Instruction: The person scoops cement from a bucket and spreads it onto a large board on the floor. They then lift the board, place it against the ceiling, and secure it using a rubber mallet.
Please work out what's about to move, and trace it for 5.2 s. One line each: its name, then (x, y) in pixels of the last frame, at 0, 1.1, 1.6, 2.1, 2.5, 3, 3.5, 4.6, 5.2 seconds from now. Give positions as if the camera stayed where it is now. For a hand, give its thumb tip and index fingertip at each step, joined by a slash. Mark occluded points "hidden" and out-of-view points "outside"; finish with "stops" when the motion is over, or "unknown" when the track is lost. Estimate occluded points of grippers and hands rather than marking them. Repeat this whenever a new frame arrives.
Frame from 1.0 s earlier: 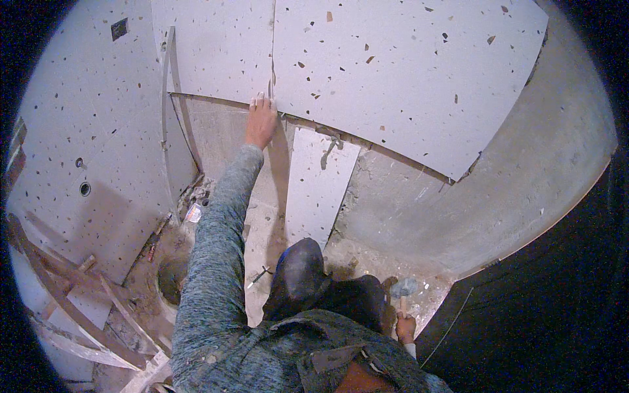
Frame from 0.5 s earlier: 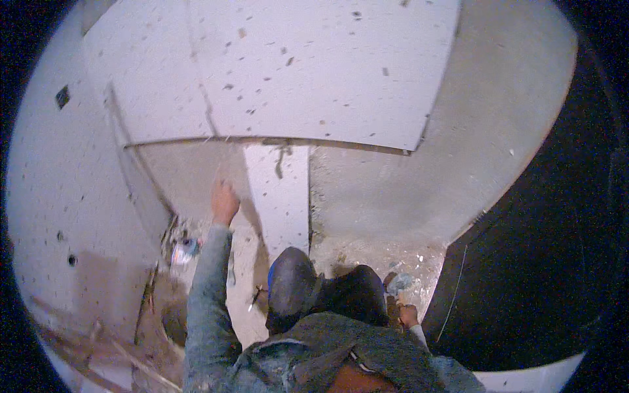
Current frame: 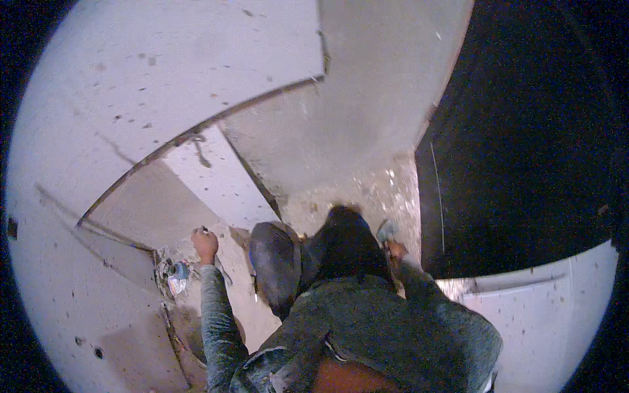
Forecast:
metal putty knife: hidden (206, 266) (206, 266) (206, 266) (207, 272) (199, 266) (199, 266) (159, 112) outside
left hand: (207, 234)/(203, 230) (272, 259)/(270, 249) (269, 266)/(260, 255) (226, 276)/(207, 277) (226, 278)/(207, 279) (211, 263)/(204, 265) (219, 262)/(212, 264) (219, 158)/(239, 82) unknown
right hand: (383, 248)/(386, 244) (373, 259)/(380, 248) (354, 250)/(356, 239) (321, 230)/(324, 225) (320, 237)/(321, 229) (338, 241)/(340, 236) (342, 235)/(338, 224) (288, 161)/(292, 160) outside/(365, 2)

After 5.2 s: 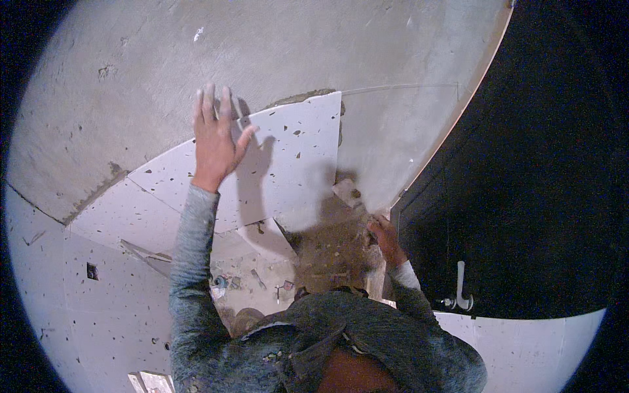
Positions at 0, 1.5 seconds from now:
metal putty knife: (353, 199) (370, 142)
left hand: (256, 128)/(229, 89) (179, 177)/(145, 184)
right hand: (369, 225)/(365, 222) (371, 161)/(377, 156)

